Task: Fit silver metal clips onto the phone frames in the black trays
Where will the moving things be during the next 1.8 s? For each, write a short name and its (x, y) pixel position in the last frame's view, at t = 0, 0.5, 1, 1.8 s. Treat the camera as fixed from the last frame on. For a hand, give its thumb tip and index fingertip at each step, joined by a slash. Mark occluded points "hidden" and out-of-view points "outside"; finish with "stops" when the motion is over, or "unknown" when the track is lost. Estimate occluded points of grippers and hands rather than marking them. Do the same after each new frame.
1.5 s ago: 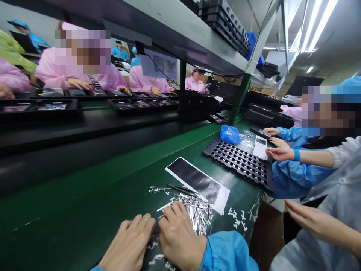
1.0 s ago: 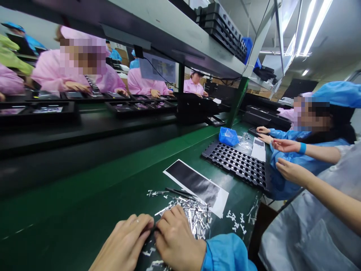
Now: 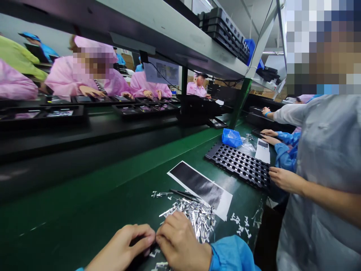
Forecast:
thin silver metal clip: hidden hidden (153, 243) (154, 259)
left hand: (160, 238)/(149, 256) (157, 232)/(150, 248) (148, 246)/(146, 262) outside/(145, 261)
right hand: (158, 239)/(159, 244) (159, 236)/(157, 243) (156, 240)/(158, 251) (169, 260)/(169, 263)

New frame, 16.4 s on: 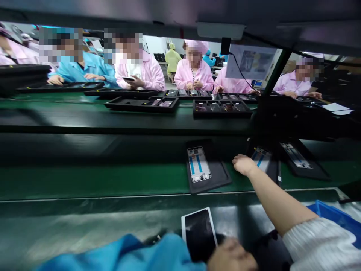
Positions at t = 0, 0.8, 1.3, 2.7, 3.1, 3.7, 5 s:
black tray with phone frame: (207, 166) (178, 164) hidden outside outside stops
left hand: (242, 251)/(234, 249) (161, 158)/(159, 157) unknown
right hand: (227, 159)/(227, 155) outside/(226, 269) unknown

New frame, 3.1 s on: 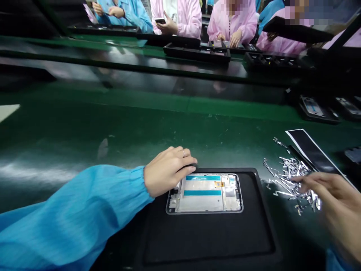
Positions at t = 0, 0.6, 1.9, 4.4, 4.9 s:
thin silver metal clip: (297, 181) (290, 179) (270, 180) hidden hidden
left hand: (195, 167)/(198, 167) (290, 183)/(292, 194) (272, 185)/(268, 190) unknown
right hand: (303, 180)/(302, 182) (294, 179)/(293, 183) (276, 189)/(276, 194) unknown

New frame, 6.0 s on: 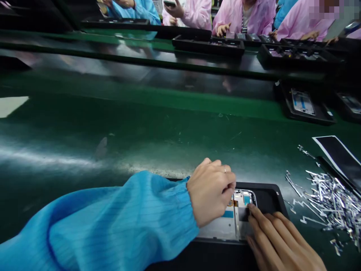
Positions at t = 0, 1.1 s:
right hand: (259, 237)/(247, 221) (246, 226)/(237, 213)

